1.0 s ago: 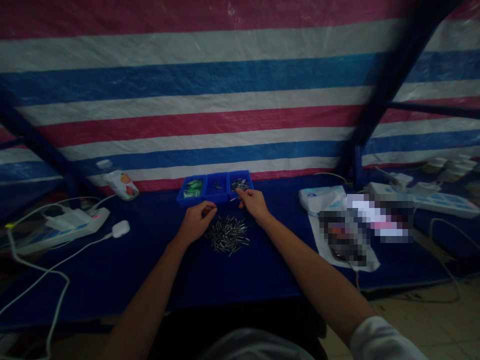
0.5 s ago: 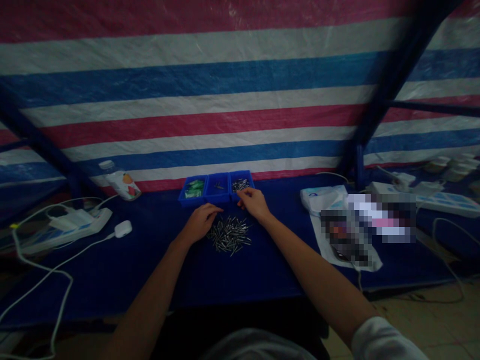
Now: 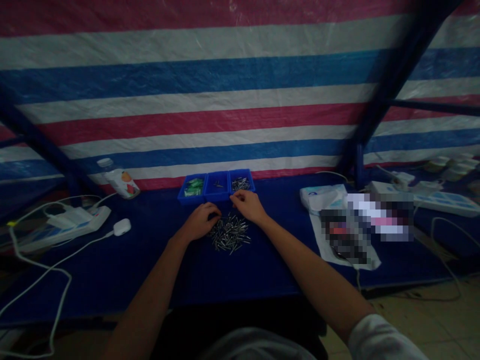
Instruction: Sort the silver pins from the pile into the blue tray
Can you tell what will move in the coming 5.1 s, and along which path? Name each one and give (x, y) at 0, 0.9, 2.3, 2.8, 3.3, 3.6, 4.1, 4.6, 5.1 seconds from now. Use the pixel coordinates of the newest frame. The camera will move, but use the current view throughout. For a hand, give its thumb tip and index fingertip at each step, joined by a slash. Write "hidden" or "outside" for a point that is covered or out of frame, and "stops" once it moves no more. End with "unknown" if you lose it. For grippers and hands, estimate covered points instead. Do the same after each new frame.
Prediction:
silver pin: hidden hidden hidden hidden (218, 205) (217, 209) (228, 196) hidden hidden
left hand: (218, 216)/(222, 217) (216, 207)/(217, 203) (199, 248)/(207, 243) (205, 229)/(208, 223) (216, 208)/(218, 207) (214, 212)/(214, 211) (204, 210)/(205, 206) (207, 226)/(213, 219) (208, 225)/(214, 221)
right hand: (230, 196)/(231, 201) (232, 190)/(233, 200) (221, 218)/(218, 213) (217, 212)/(217, 212) (221, 201)/(225, 211) (220, 205)/(224, 214) (226, 196)/(225, 192) (233, 213)/(227, 216) (228, 202)/(221, 197)

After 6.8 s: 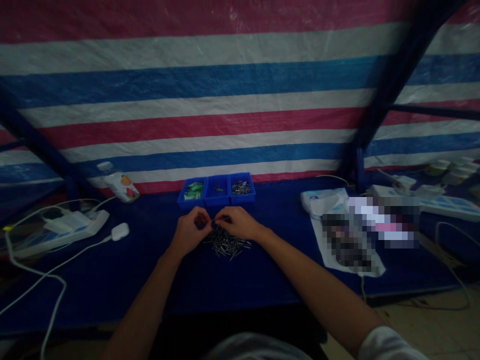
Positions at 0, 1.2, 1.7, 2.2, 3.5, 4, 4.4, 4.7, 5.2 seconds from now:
silver pin: hidden hidden hidden (211, 219) (229, 195) hidden hidden hidden hidden
left hand: (210, 222)/(208, 219) (211, 218)/(211, 217) (212, 215)/(212, 215) (212, 214)/(211, 226) (211, 220)/(213, 220) (214, 224)/(217, 225) (212, 223)/(216, 221) (211, 214)/(213, 210) (212, 214)/(213, 216)
right hand: (217, 222)/(213, 221) (225, 215)/(223, 214) (219, 212)/(217, 211) (211, 217)/(214, 214) (230, 199)/(229, 197) (228, 211)/(224, 208) (221, 216)/(215, 211) (220, 213)/(216, 210) (223, 211)/(221, 214)

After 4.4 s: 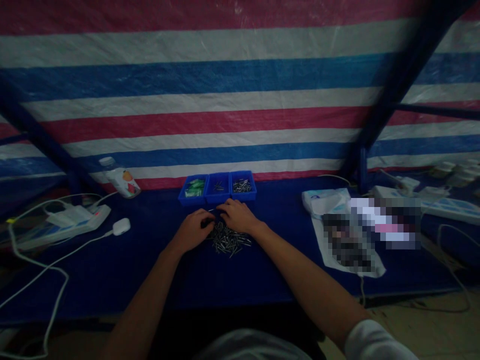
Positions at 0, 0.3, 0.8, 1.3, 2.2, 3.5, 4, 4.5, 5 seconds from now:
silver pin: hidden hidden (217, 213) (232, 201) hidden hidden hidden hidden hidden
silver pin: hidden hidden hidden hidden hidden (249, 212) (237, 198) (246, 197) hidden
left hand: (213, 221)/(217, 219) (212, 212)/(214, 208) (213, 212)/(214, 214) (210, 210)/(212, 203) (211, 222)/(216, 219) stops
right hand: (222, 214)/(216, 209) (221, 212)/(217, 208) (224, 210)/(222, 212) (232, 187)/(235, 201) (227, 207)/(224, 206) (252, 210)/(249, 210) (240, 197)/(236, 195) (246, 184)/(253, 195) (236, 216)/(229, 216)

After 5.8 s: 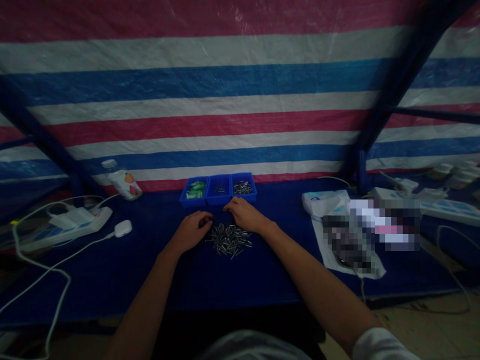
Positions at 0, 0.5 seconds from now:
silver pin: (224, 210) (230, 196)
right hand: (233, 211)/(223, 210) (234, 193)/(233, 192)

